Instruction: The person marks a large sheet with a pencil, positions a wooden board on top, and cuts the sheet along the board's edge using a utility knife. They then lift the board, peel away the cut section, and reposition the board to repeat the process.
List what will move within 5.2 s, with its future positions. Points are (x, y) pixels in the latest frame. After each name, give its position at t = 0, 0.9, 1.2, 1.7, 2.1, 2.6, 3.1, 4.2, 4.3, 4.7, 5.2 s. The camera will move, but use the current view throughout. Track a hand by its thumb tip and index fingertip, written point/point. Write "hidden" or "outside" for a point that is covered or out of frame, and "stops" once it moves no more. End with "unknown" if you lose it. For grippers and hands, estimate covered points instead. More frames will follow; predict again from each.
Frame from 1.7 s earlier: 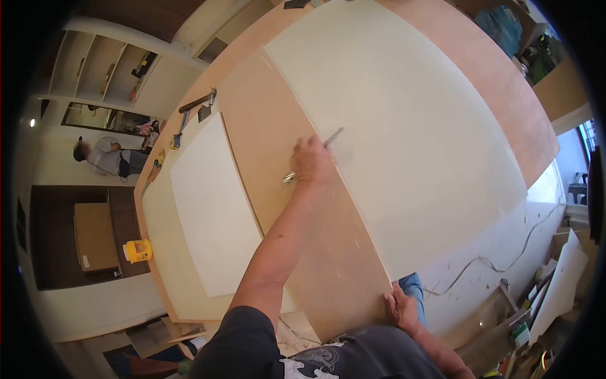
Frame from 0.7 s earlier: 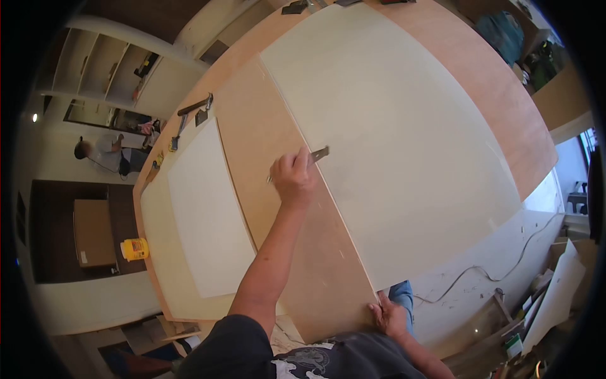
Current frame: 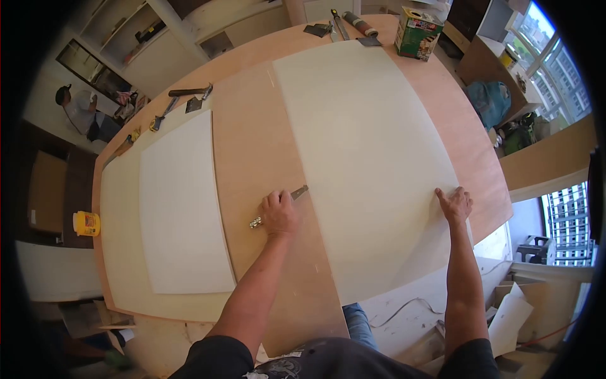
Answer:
metal utility knife: (279, 207) (278, 206) (277, 207) (278, 206) (276, 217) (360, 284) (336, 298) (148, 334) (140, 335) (118, 355) (141, 342)
cut cream laminate sheet: (374, 161) (388, 163) (392, 158) (350, 194) (423, 212) (443, 213) (432, 225) (220, 323) (192, 315) (131, 289) (155, 292)
left hand: (287, 201)/(287, 196) (287, 199)/(285, 191) (287, 203)/(285, 189) (287, 201)/(283, 190) (288, 210)/(284, 204) (364, 271)/(366, 275) (350, 285)/(346, 285) (142, 331)/(152, 332) (134, 332)/(145, 333) (112, 349)/(123, 351) (142, 342)/(146, 345)
right hand: (439, 192)/(459, 191) (477, 180)/(472, 167) (490, 140)/(485, 144) (528, 155)/(516, 169) (532, 234)/(521, 228) (537, 231)/(525, 234) (528, 223)/(518, 218) unknown

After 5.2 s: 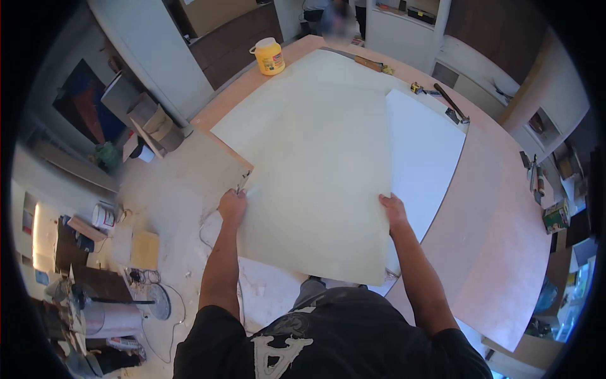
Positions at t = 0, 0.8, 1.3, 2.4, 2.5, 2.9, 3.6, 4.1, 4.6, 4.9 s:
metal utility knife: (240, 189) (273, 188) (338, 246) (368, 282) (368, 281) (367, 193) (348, 158) (385, 206) (375, 203) (375, 202)
long plywood board: (461, 223) (461, 223) (461, 225) (499, 279) (500, 281) (509, 280) stops
cut cream laminate sheet: (322, 175) (297, 125) (308, 118) stops
white rectangular panel: (412, 166) (412, 166) (412, 166) (412, 166) (412, 166) (405, 164) (409, 169) (448, 205) stops
left hand: (244, 189)/(237, 196) (280, 179)/(277, 187) (355, 237)/(353, 242) (385, 273)/(382, 277) (384, 271)/(382, 275) (372, 193)/(366, 195) (354, 154)/(346, 155) (403, 195)/(395, 194) (390, 194)/(382, 195) (390, 194)/(381, 193)
right hand: (380, 193)/(376, 192) (382, 206)/(398, 195) (446, 310)/(436, 321) (466, 362)/(456, 372) (471, 363)/(459, 373) (474, 326)/(479, 327) (429, 225)/(442, 228) (462, 265)/(473, 269) (457, 270)/(469, 269) (461, 266)/(471, 266)

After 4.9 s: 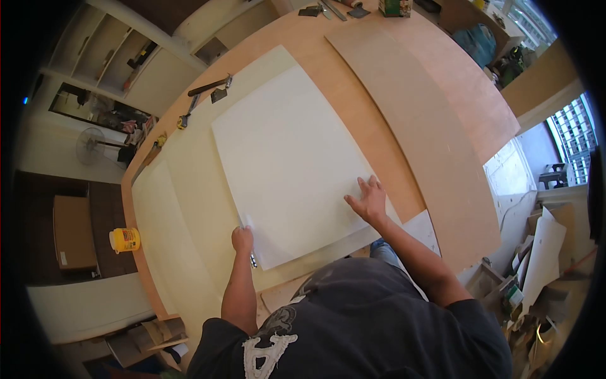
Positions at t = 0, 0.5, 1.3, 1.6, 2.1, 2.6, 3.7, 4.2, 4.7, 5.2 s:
metal utility knife: (249, 244) (254, 261) (259, 240) (258, 238) (205, 238) (214, 253) stops
yellow pencil: hidden hidden hidden hidden hidden hidden hidden (207, 213) (208, 158) (216, 192)
left hand: (247, 227)/(245, 233) (251, 243)/(252, 249) (256, 242)/(255, 247) (254, 242)/(253, 246) (206, 235)/(200, 239) outside unknown
right hand: (348, 200)/(361, 180) (369, 221)/(379, 187) (375, 218)/(374, 184) (375, 217)/(374, 182) (373, 216)/(371, 185) (374, 209)/(372, 184) outside (271, 196)/(272, 167) (267, 194)/(264, 169) (267, 193)/(264, 168)

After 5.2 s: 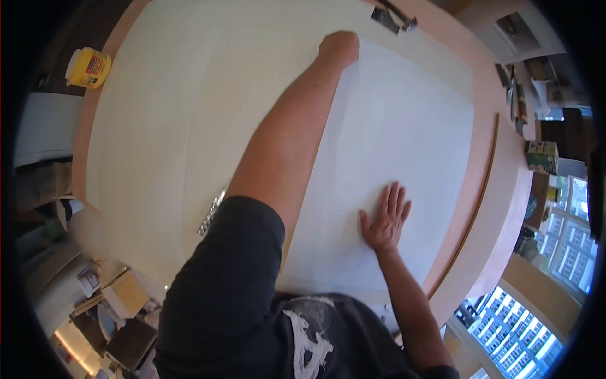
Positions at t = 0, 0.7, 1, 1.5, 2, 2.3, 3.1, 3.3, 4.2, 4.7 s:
long plywood board: (499, 204) (499, 204) (499, 204) (499, 204) (499, 204) (499, 204) (499, 204) (499, 204) (469, 242) (433, 245)
white rectangular panel: (388, 166) (388, 166) (389, 162) (377, 212) (306, 190) (187, 186) (141, 151) stops
yellow pencil: (307, 146) (279, 256) (285, 234) hidden hidden hidden hidden hidden (355, 330) hidden
left hand: (347, 50)/(347, 51) (283, 269)/(285, 263) (315, 235)/(299, 238) (296, 268)/(291, 269) (206, 283)/(208, 286) (121, 253)/(129, 261) (220, 288)/(221, 285) (242, 290)/(246, 289) (353, 335)/(355, 331) (368, 335)/(369, 325)
right hand: (364, 211)/(390, 186) (400, 225)/(426, 215) (418, 261)/(437, 257) (439, 300)/(429, 285) (380, 298)/(384, 285) (244, 263)/(251, 259) (397, 294)/(415, 293) (423, 305)/(437, 307) (446, 345)/(432, 349) (400, 345)/(386, 347)

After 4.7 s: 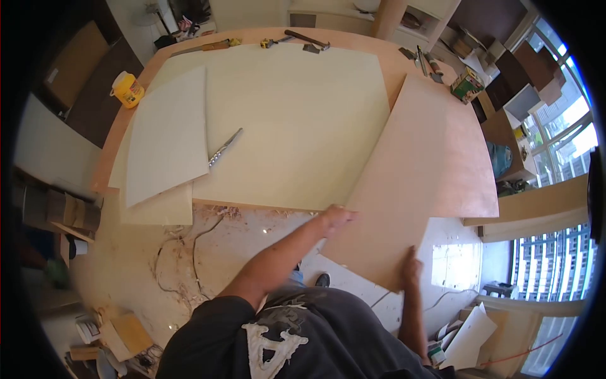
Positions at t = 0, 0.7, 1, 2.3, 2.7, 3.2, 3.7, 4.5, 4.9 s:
long plywood board: (402, 175) (334, 183) (313, 178) (318, 146) (314, 147) (315, 149) (317, 146) (319, 152) (331, 148)
yellow pencil: hidden hidden hidden hidden hidden hidden hidden (222, 216) (264, 208)
left hand: (361, 216)/(361, 218) (290, 278)/(293, 272) (276, 271)/(282, 268) (273, 221)/(276, 235) (269, 218)/(274, 232) (269, 223)/(273, 236) (269, 222)/(272, 234) (224, 222)/(226, 218) (264, 211)/(263, 208)
right hand: (413, 245)/(402, 266) (365, 241)/(355, 252) (346, 233)/(340, 241) (347, 204)/(338, 212) (344, 202)/(336, 209) (346, 206)/(338, 215) (345, 206)/(336, 215) (342, 204)/(336, 215) (315, 219)/(327, 209)

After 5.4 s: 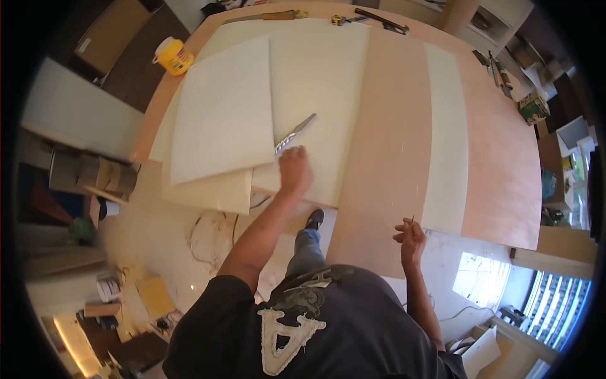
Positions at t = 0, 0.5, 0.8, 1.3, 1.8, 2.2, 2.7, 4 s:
metal utility knife: (294, 134) (307, 112) (335, 83) (353, 63) (355, 62) (355, 61) (354, 60) (368, 38)
long plywood board: (392, 142) (392, 142) (392, 142) (410, 133) (411, 126) (408, 119) (406, 111) (393, 82)
yellow pencil: (412, 224) (384, 139) (395, 111) (433, 109) (433, 109) (432, 106) (431, 105) (386, 98)
left hand: (304, 160)/(302, 149) (303, 123)/(301, 115) (340, 86)/(338, 88) (357, 60)/(358, 63) (357, 59)/(358, 62) (358, 58)/(358, 62) (357, 56)/(357, 60) (368, 36)/(365, 31)
right hand: (408, 223)/(403, 222) (383, 140)/(384, 134) (399, 111)/(401, 107) (429, 108)/(430, 113) (430, 109)/(431, 114) (429, 106)/(430, 111) (428, 104)/(430, 110) (386, 101)/(390, 91)

